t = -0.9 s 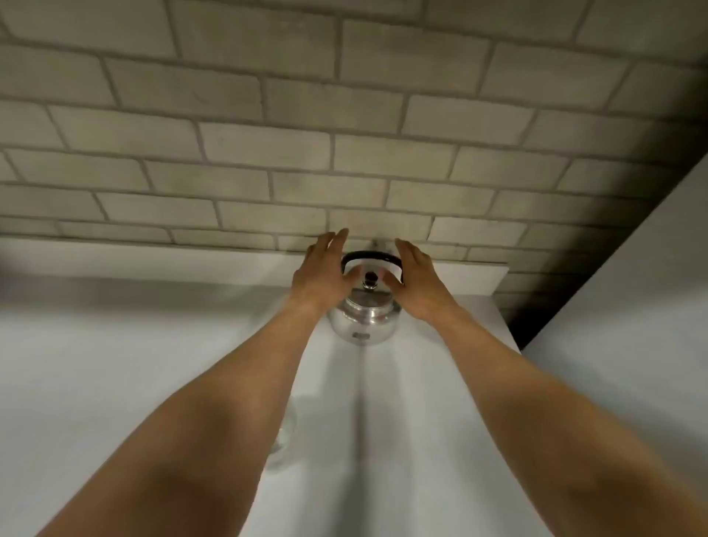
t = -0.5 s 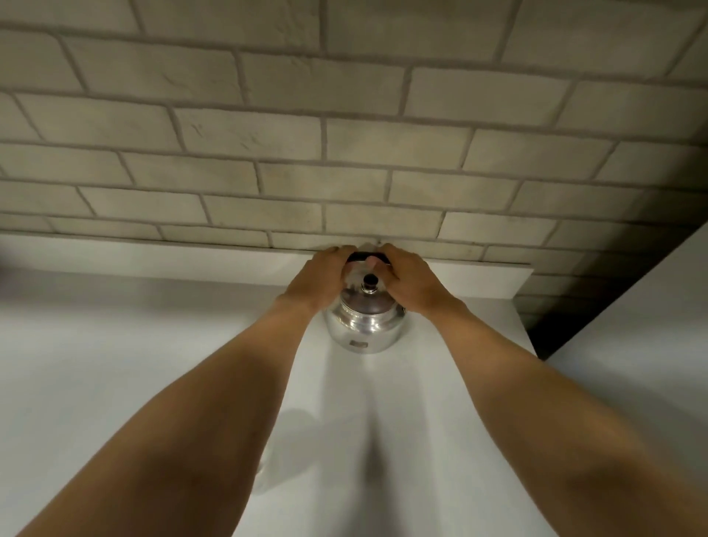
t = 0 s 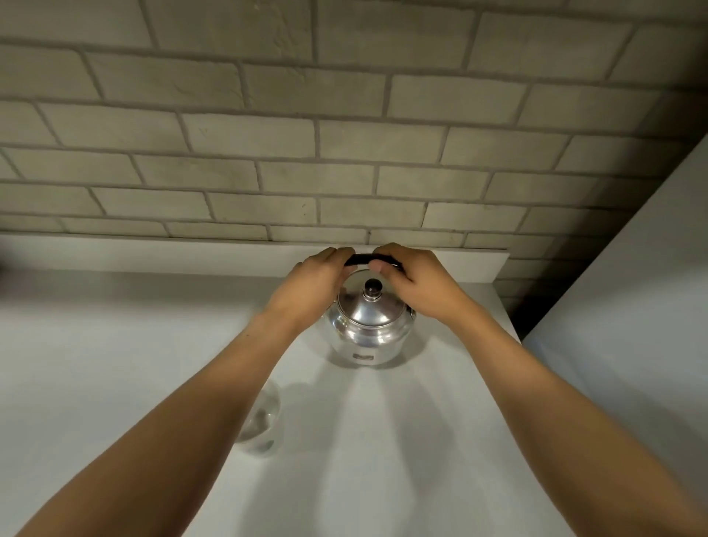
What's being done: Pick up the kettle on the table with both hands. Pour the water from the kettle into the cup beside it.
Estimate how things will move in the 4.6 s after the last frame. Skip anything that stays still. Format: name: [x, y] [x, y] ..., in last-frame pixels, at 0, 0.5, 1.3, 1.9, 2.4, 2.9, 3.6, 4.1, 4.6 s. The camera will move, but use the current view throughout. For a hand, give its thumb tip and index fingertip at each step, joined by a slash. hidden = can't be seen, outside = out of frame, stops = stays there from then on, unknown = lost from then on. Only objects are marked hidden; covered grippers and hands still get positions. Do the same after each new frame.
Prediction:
silver kettle with black handle: [370, 318] [381, 440] [371, 434] [356, 424] [357, 416] [361, 410] [362, 407] stops
left hand: [351, 265]/[350, 263] [351, 381]/[347, 347] [372, 458]/[354, 403] [345, 441]/[324, 389] [342, 439]/[320, 390] [341, 432]/[319, 382] [338, 428]/[316, 377] [337, 425]/[313, 377] [332, 426]/[309, 375]
right hand: [375, 259]/[371, 263] [372, 364]/[373, 359] [349, 362]/[349, 356] [276, 351]/[290, 335] [247, 360]/[269, 342] [236, 361]/[262, 343] [221, 362]/[245, 346] [215, 365]/[249, 346] [213, 365]/[249, 344]

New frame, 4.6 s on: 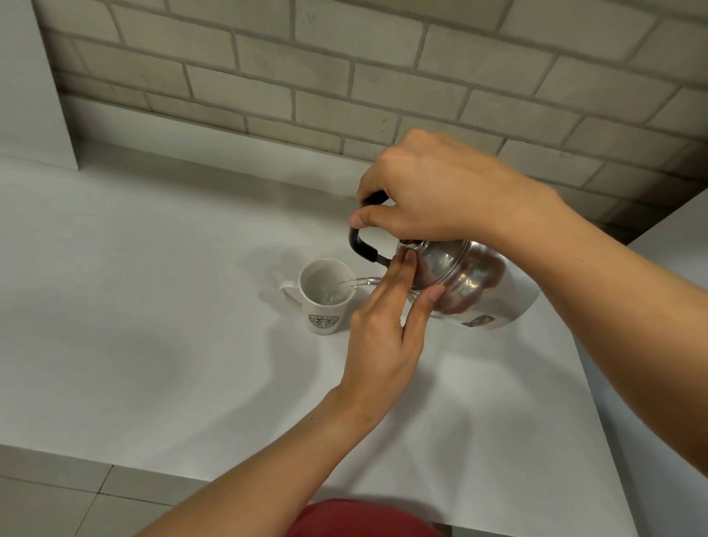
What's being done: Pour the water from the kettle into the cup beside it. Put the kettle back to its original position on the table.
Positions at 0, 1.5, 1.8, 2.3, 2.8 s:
silver kettle with black handle: [461, 270] [451, 274] [445, 287] [459, 300] [451, 224]
left hand: [431, 286]/[409, 248] [418, 287]/[400, 249] [424, 297]/[409, 256] [426, 240]/[420, 207] [441, 171]/[453, 162]
right hand: [345, 213]/[366, 209] [339, 212]/[360, 209] [376, 207]/[385, 205] [473, 224]/[467, 220] [489, 173]/[477, 160]

